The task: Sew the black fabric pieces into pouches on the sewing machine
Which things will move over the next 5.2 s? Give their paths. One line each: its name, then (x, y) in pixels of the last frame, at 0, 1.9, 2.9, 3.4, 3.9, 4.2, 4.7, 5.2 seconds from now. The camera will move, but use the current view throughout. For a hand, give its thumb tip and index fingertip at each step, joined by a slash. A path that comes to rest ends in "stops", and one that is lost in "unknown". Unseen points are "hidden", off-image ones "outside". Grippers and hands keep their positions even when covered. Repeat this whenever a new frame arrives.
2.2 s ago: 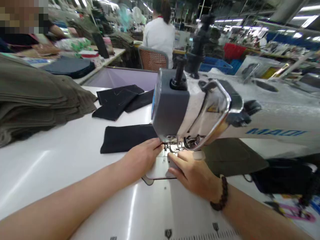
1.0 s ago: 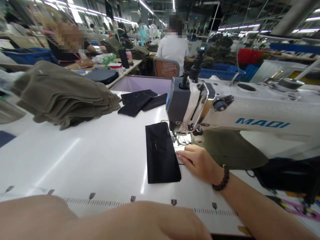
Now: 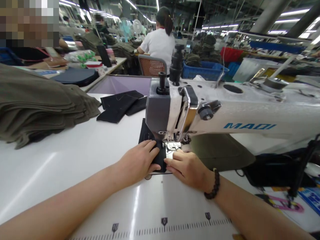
black fabric pouch piece: (151, 145) (151, 141) (131, 140) (126, 162) (128, 158) (131, 151) (130, 140) (132, 132)
left hand: (160, 164)/(159, 153) (160, 162)/(163, 161) (158, 162)/(157, 158) (160, 175)/(159, 180) (158, 174)/(161, 179) (155, 167)/(164, 165) (154, 153)/(161, 151) (143, 146)/(151, 145)
right hand: (168, 167)/(165, 164) (167, 166)/(163, 161) (168, 163)/(163, 155) (170, 164)/(166, 166) (165, 173)/(166, 173) (166, 166)/(164, 163) (168, 163)/(165, 158) (193, 147)/(197, 154)

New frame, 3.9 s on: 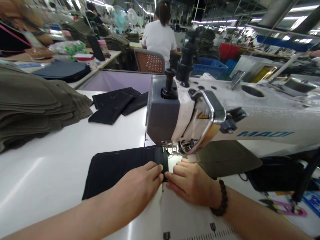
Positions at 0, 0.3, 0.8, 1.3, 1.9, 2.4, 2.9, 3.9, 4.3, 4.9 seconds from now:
black fabric pouch piece: (125, 169) (129, 160) (127, 147) (129, 137) (135, 127) stops
olive and black fabric piece: (226, 157) (226, 157) (226, 157) (226, 157) (216, 159) outside (140, 210) (137, 205) (139, 205) (145, 206)
left hand: (159, 183)/(163, 187) (155, 175)/(165, 172) (154, 158)/(162, 155) (142, 150)/(150, 149) (148, 172)/(158, 161) outside (89, 231)/(110, 215) (94, 220)/(104, 193) (101, 216)/(107, 190) (102, 214)/(111, 195)
right hand: (167, 183)/(168, 181) (168, 174)/(166, 170) (170, 169)/(166, 164) (196, 151)/(201, 158) (219, 144)/(219, 155) outside (183, 219)/(176, 211) (181, 204)/(174, 198) (182, 201)/(176, 194) (179, 201)/(175, 192)

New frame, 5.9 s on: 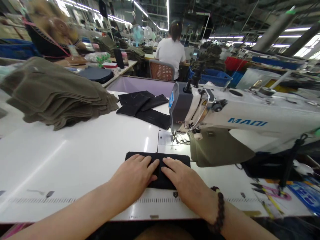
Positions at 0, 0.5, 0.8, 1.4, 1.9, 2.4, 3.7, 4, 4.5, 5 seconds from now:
olive and black fabric piece: (158, 169) (157, 170) (159, 168) (165, 140) (165, 135) (165, 134) (163, 130) (161, 125) stops
left hand: (152, 173)/(156, 164) (152, 180)/(153, 157) (145, 164)/(152, 155) (170, 146)/(171, 139) (170, 139)/(171, 135) (170, 138)/(170, 135) (171, 147)/(171, 150) (169, 141)/(168, 145) stops
right hand: (172, 173)/(161, 170) (162, 183)/(158, 166) (166, 175)/(163, 166) (174, 161)/(172, 152) (176, 153)/(173, 146) (176, 152)/(173, 144) (177, 153)/(174, 149) (177, 150)/(173, 144) stops

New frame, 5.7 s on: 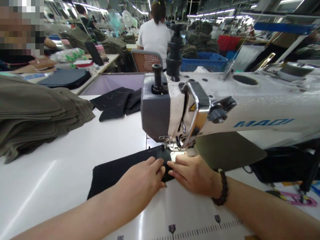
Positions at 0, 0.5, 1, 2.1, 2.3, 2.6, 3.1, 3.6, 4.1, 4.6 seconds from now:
olive and black fabric piece: (129, 172) (129, 169) (129, 151) (119, 163) (146, 180) (152, 167) (154, 147) (153, 146) (153, 144) (150, 142)
left hand: (164, 181)/(161, 177) (158, 177)/(167, 180) unknown
right hand: (170, 170)/(169, 168) (169, 181)/(173, 179) (169, 167)/(167, 156) (172, 166)/(169, 161) (171, 168)/(169, 164) (170, 175)/(170, 172) (170, 167)/(168, 162) (170, 164)/(166, 159) (168, 168)/(167, 166) (170, 170)/(167, 165)

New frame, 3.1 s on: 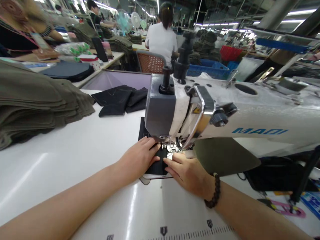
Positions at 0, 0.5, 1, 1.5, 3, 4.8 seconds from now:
olive and black fabric piece: (151, 147) (151, 146) (151, 144) (148, 141) (124, 156) (127, 146)
left hand: (159, 155)/(161, 149) (159, 154)/(158, 152) (157, 157)/(159, 155) (160, 165)/(161, 166) unknown
right hand: (167, 168)/(164, 163) (166, 165)/(163, 160) (164, 169)/(164, 166) (166, 170)/(164, 166) (167, 163)/(163, 157) (167, 165)/(164, 157)

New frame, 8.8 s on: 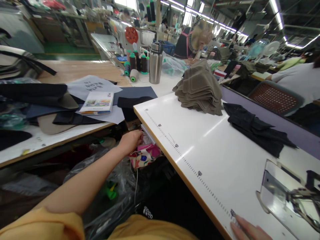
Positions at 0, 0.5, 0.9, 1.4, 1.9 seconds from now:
white tissue: (145, 137) (151, 144) (160, 155) (180, 178) outside

